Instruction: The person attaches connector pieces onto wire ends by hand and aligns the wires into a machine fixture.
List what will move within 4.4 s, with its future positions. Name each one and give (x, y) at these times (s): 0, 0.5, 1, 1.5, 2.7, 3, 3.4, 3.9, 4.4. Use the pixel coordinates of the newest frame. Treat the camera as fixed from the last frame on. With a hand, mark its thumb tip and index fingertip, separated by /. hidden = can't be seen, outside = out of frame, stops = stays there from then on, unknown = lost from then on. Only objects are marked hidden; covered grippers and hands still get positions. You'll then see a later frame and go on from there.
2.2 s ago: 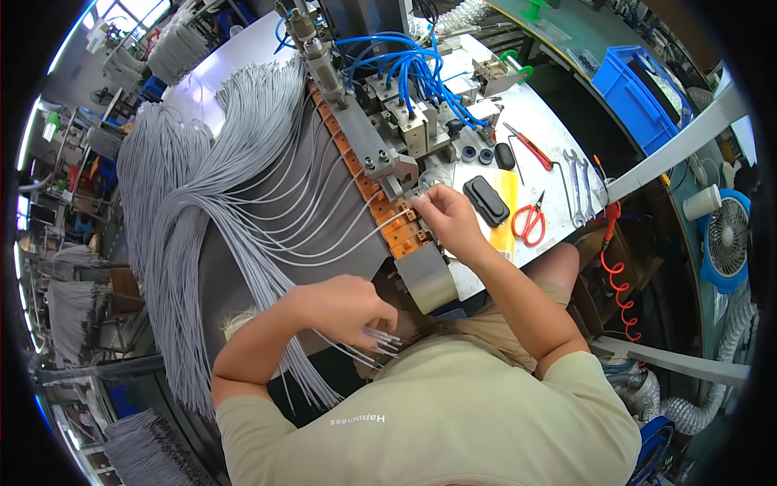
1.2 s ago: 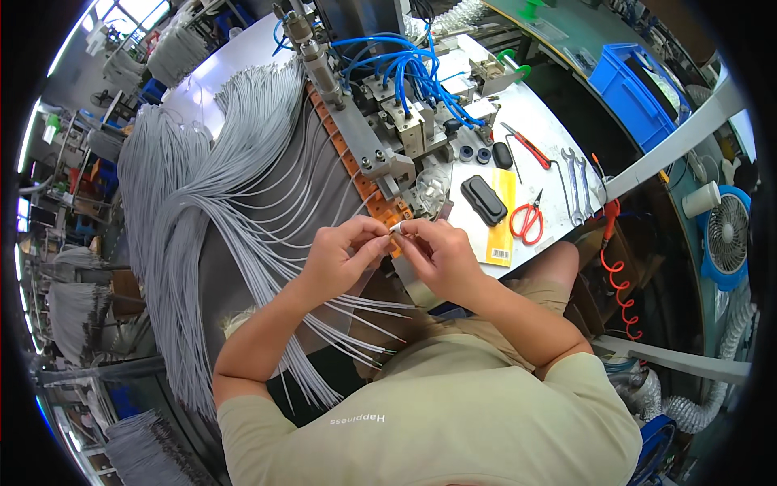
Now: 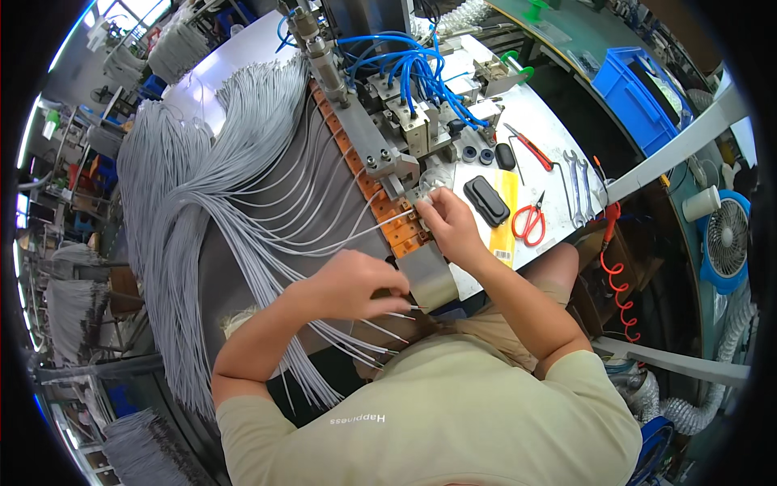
grey wire: (328, 252) (312, 250) hidden hidden hidden hidden hidden hidden hidden
grey wire: (291, 275) (294, 266) (292, 266) (289, 268) (328, 264) (308, 263) hidden hidden hidden
small white connector: hidden hidden (406, 234) (398, 230) (416, 204) (421, 201) hidden hidden hidden
small white connector: hidden hidden hidden hidden hidden hidden (412, 239) (398, 229) (400, 236)
left hand: (399, 292)/(398, 286) (393, 261)/(400, 246) (385, 246)/(394, 232) (387, 245)/(389, 232) (395, 320)/(398, 312) (398, 271)/(403, 262) (390, 248)/(396, 238) (388, 244)/(391, 231) (388, 251)/(392, 244)
right hand: (418, 204)/(425, 209) (415, 201)/(420, 209) (408, 251)/(413, 240) (403, 245)/(403, 236) (413, 200)/(421, 206) (414, 201)/(420, 208) (412, 249)/(418, 243) (401, 244)/(403, 235) (405, 248)/(404, 238)

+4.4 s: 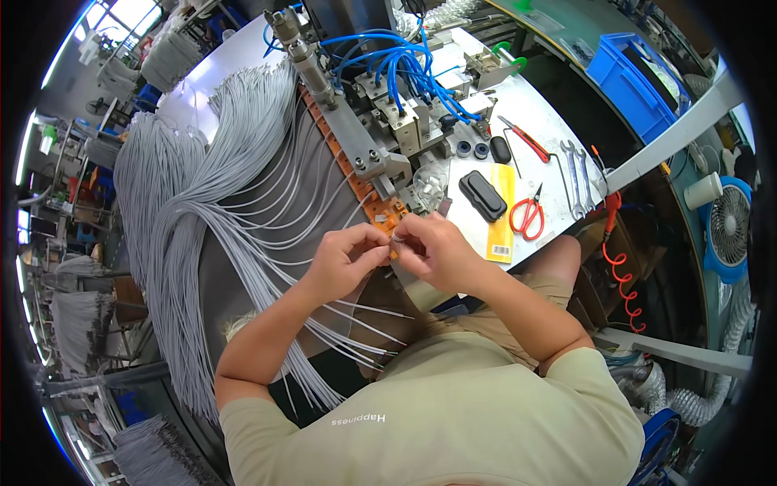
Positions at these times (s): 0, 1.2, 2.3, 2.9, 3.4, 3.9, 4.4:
grey wire: (291, 276) (303, 259) hidden hidden hidden hidden hidden
grey wire: hidden (290, 275) (291, 276) (324, 257) (304, 256) hidden hidden
small white connector: hidden (433, 190) (397, 236) (411, 203) hidden hidden hidden
small white connector: hidden hidden hidden hidden (429, 189) (399, 229) (396, 227)
left hand: (384, 252)/(388, 245) (389, 253)/(390, 244) (382, 247)/(388, 243) (382, 330)/(395, 323) (387, 250)/(389, 241) (387, 245)/(391, 234) (384, 245)/(386, 235)
right hand: (401, 248)/(399, 238) (426, 200)/(428, 205) (402, 247)/(407, 237) (410, 201)/(418, 206) (418, 195)/(424, 204) (403, 245)/(406, 236) (399, 242)/(401, 234)

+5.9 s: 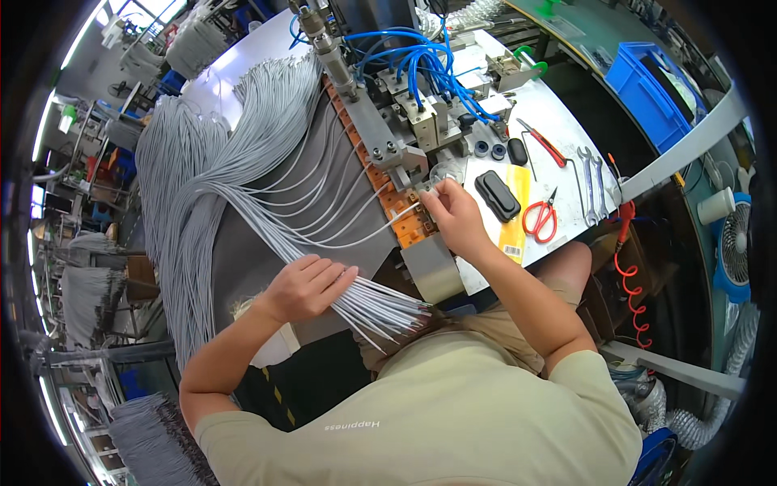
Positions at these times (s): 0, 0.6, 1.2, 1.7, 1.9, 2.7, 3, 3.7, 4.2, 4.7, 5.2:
bunch of grey wires: (297, 259) (297, 254) (288, 249) (289, 251) (288, 249) (287, 249) (291, 251) (281, 235) (289, 252) stops
grey wire: (340, 245) (323, 234) hidden hidden hidden hidden hidden hidden hidden hidden hidden
grey wire: hidden hidden hidden hidden hidden hidden hidden (379, 226) (393, 218) hidden hidden
small white connector: hidden hidden (401, 224) (403, 220) (402, 218) (404, 216) (404, 217) (420, 201) (430, 192) hidden hidden
left hand: (337, 284)/(349, 274) (386, 261)/(389, 259) (387, 233)/(387, 232) (388, 239)/(382, 225) (389, 237)/(385, 224) (387, 234)/(386, 218) (389, 235)/(385, 220) (369, 218)/(366, 209) (390, 238)/(390, 223) stops
right hand: (422, 195)/(433, 202) (424, 193)/(430, 201) (404, 241)/(410, 233) (402, 232)/(407, 227) (401, 233)/(405, 228) (399, 225)/(401, 225) (400, 228)/(405, 226) (423, 197)/(434, 195) (422, 192)/(431, 198) (411, 234)/(414, 227) (401, 228)/(403, 222)

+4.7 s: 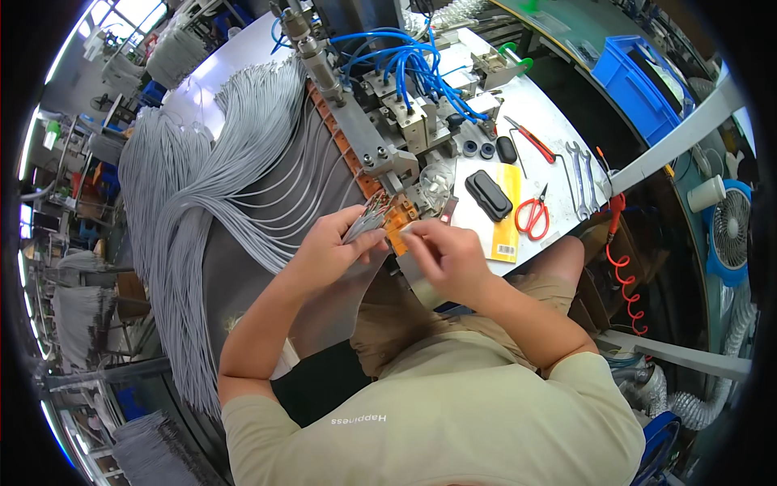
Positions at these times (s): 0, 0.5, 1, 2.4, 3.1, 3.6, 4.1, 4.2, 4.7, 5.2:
grey wire: hidden hidden hidden hidden hidden hidden (376, 223) (371, 228) (392, 214) (394, 213)
small white connector: hidden hidden hidden (398, 220) (398, 223) (394, 226) (426, 196) stops
left hand: (381, 236)/(379, 235) (384, 240)/(381, 231) (384, 244)/(385, 237) (383, 240)/(376, 236) (384, 243)/(378, 235) (383, 242)/(384, 234) (379, 256)/(377, 244) (383, 269)/(384, 257) (382, 244)/(384, 229) (367, 235)/(367, 228)
right hand: (407, 240)/(410, 233) (397, 235)/(398, 228) (400, 242)/(402, 230) (399, 231)/(406, 224) (395, 236)/(398, 234) (400, 239)/(403, 231) (419, 201)/(428, 201) stops

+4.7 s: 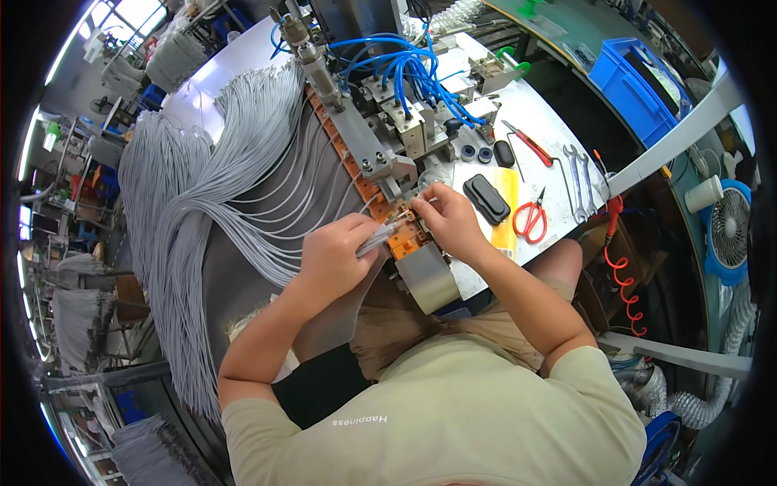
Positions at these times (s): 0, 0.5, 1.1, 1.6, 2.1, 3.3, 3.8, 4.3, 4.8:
small white connector: hidden hidden hidden hidden hidden (432, 192) (396, 228) stops
left hand: (381, 247)/(383, 233) (365, 238)/(365, 231) (382, 238)/(380, 234) (380, 243)/(377, 237) (385, 245)/(383, 245) (378, 239)/(375, 237) stops
right hand: (414, 202)/(423, 207) (416, 200)/(424, 206) (405, 238)/(411, 232) (395, 237)/(400, 230) (400, 245)/(402, 235) (426, 199)/(431, 207) (398, 243)/(399, 234) (394, 236)/(396, 235) (393, 237)/(398, 238)

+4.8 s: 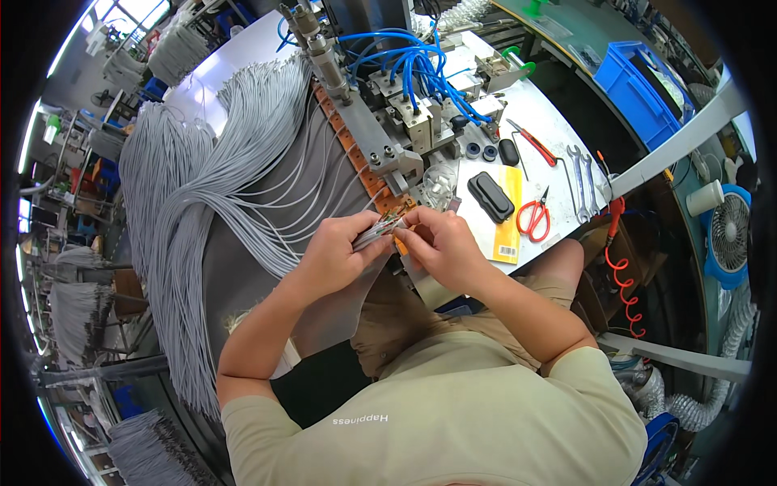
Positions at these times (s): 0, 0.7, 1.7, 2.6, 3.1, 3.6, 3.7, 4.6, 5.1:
bunch of grey wires: (283, 261) (285, 245) (272, 275) (277, 285) stops
grey wire: hidden (369, 230) (324, 236) (324, 236) (324, 236) (324, 236) (324, 236) hidden hidden
grey wire: hidden hidden hidden (319, 255) (309, 259) (306, 260) stops
small white connector: (402, 221) (429, 195) (371, 197) (371, 197) hidden hidden hidden hidden hidden
small white connector: hidden hidden (512, 227) (471, 447) (356, 436) (450, 213) (425, 225) (406, 220) (407, 227)
left hand: (386, 237)/(381, 235) (379, 253)/(378, 242) (317, 320)/(317, 294) (406, 303)/(413, 296) (401, 307)/(403, 298) (400, 246)/(407, 237) (392, 238)/(400, 224) (388, 239)/(393, 228) (390, 244)/(397, 240)
right hand: (398, 232)/(402, 234) (420, 204)/(431, 203) (498, 239)/(511, 225) (483, 379)/(551, 385) (413, 409)/(402, 394) (441, 239)/(447, 231) (427, 236)/(433, 231) (409, 233)/(409, 226) (408, 239)/(416, 229)

